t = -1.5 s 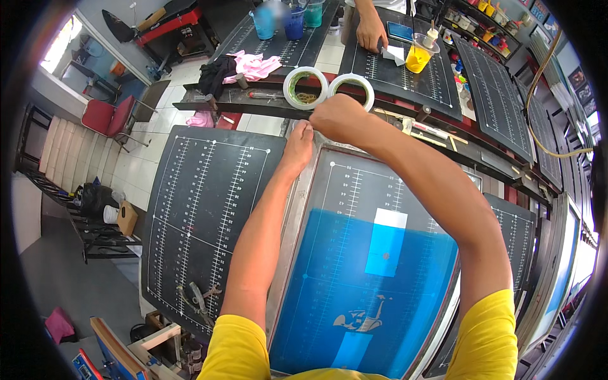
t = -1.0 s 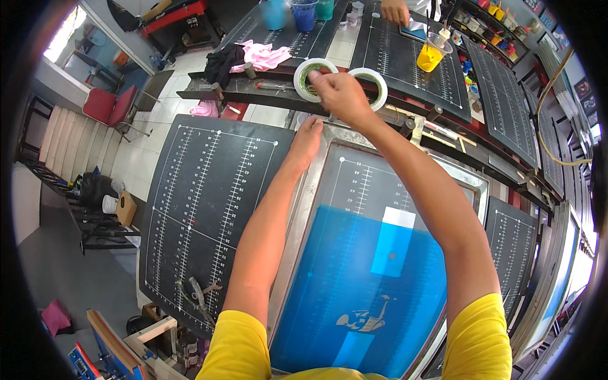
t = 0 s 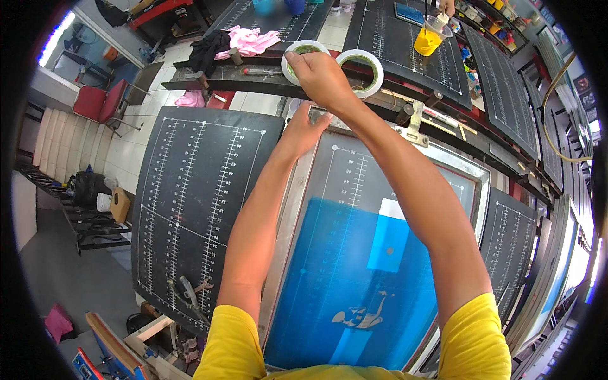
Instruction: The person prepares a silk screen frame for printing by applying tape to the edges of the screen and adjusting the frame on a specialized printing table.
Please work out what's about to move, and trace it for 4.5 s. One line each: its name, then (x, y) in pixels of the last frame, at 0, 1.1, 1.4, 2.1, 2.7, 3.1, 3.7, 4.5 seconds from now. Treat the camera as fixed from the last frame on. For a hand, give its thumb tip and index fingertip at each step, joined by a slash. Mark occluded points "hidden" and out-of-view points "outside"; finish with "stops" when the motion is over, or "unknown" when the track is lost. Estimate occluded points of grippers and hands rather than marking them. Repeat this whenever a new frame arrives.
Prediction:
metal silk screen frame with blue mesh and small sparse scooter stencil: (371, 266) (365, 276) (366, 274) (369, 293) (373, 291) (369, 292) (370, 299) (368, 291)
small silver wrench: hidden (488, 315) (473, 330) (473, 335) stops
left hand: (329, 116)/(318, 105) (275, 201)/(268, 183) (250, 302)/(248, 287) (245, 317)/(244, 318) (249, 312)/(248, 317) (245, 314)/(248, 314) (244, 320)/(246, 320) (242, 322)/(245, 318)
right hand: (287, 55)/(302, 81) (466, 318)/(469, 323) (447, 333)/(453, 336) (426, 346)/(426, 338) (431, 341)/(429, 335) (429, 343)/(429, 336) (427, 346)/(427, 337) (425, 348)/(419, 344)

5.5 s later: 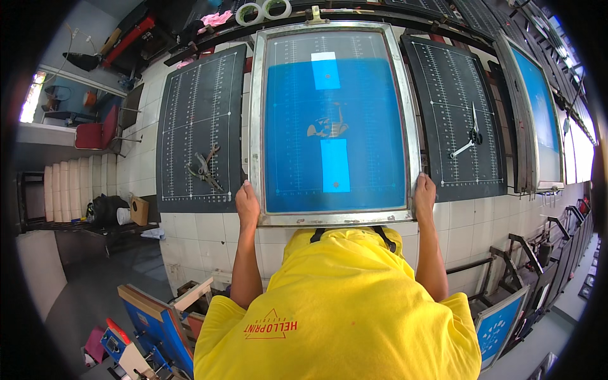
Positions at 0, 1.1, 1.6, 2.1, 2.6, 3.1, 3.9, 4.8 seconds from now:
metal silk screen frame with blue mesh and small sparse scooter stencil: (332, 116) (331, 114) (332, 116) (334, 118) (331, 120) (330, 117) (332, 122) (406, 133)
left hand: (246, 181)/(253, 189) (247, 181)/(252, 190) (246, 180)/(253, 190) (246, 177)/(252, 190) (246, 178)/(252, 194) (246, 179)/(253, 189) (247, 177)/(255, 182) (251, 162)/(245, 160)
right hand: (424, 174)/(418, 178) (424, 174)/(418, 178) (422, 174)/(417, 179) (422, 170)/(418, 180) (426, 174)/(422, 179) (423, 171)/(419, 177) (423, 169)/(420, 179) (445, 203)/(438, 202)

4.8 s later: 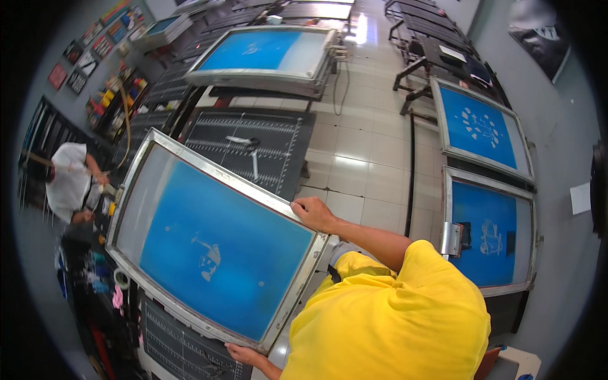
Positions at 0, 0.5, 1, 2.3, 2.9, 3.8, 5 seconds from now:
metal silk screen frame with blue mesh and small sparse scooter stencil: (211, 239) (319, 88) (443, 83) (490, 120) (485, 118) (477, 102) hidden
left hand: (224, 342)/(225, 343) (213, 218)/(216, 219) (345, 86)/(341, 100) (452, 93)/(447, 88) (453, 95)/(449, 91) (377, 81)/(377, 78) (286, 81)/(266, 85)
right hand: (295, 204)/(296, 207) (390, 139)/(385, 143) (472, 171)/(466, 173) (469, 181)/(463, 178) (465, 178)/(458, 184) (448, 114)/(446, 112) (325, 38)/(327, 34)

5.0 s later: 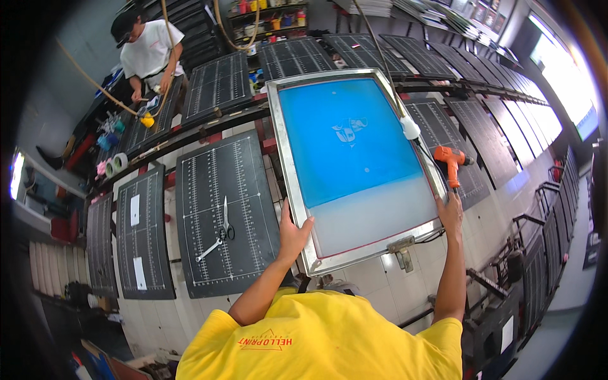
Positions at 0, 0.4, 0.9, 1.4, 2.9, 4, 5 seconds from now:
metal silk screen frame with blue mesh, red inner trim and scooter body stencil: (353, 157) (346, 158) (261, 195) (139, 263) (70, 268) (177, 249) (114, 225)
left hand: (311, 218)/(294, 197) (300, 225)/(281, 203) (233, 260)/(215, 241) (148, 294)/(146, 287) (88, 237)/(89, 238) (103, 317)/(112, 315) (94, 235)/(95, 224)
right hand: (440, 198)/(449, 195) (440, 195)/(448, 191) (395, 205)/(406, 199) (249, 228)/(260, 216) (87, 258)/(104, 262) (184, 188)/(206, 195) (168, 158)/(190, 163)

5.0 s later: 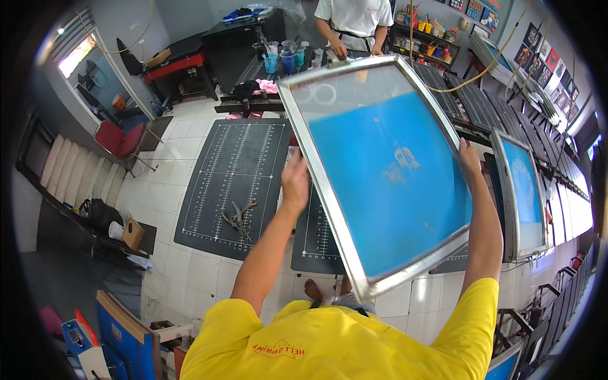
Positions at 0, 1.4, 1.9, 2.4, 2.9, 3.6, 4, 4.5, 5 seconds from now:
metal silk screen frame with blue mesh, red inner trim and scooter body stencil: (385, 166) (360, 195) (359, 196) stops
left hand: (309, 161)/(308, 147) (293, 198)/(293, 188) (290, 196)/(290, 188) (287, 197)/(287, 188) (286, 203)/(286, 197) (285, 205)/(284, 198) (284, 203)/(283, 198) (284, 204)/(284, 198) (279, 229)/(280, 224)
right hand: (464, 141)/(465, 154) (427, 208)/(423, 221) (423, 210)/(418, 222) (423, 211)/(419, 223) (424, 212)/(420, 224) (421, 213)/(418, 225) (422, 211)/(419, 223) (422, 211)/(419, 223) (424, 232)/(420, 242)

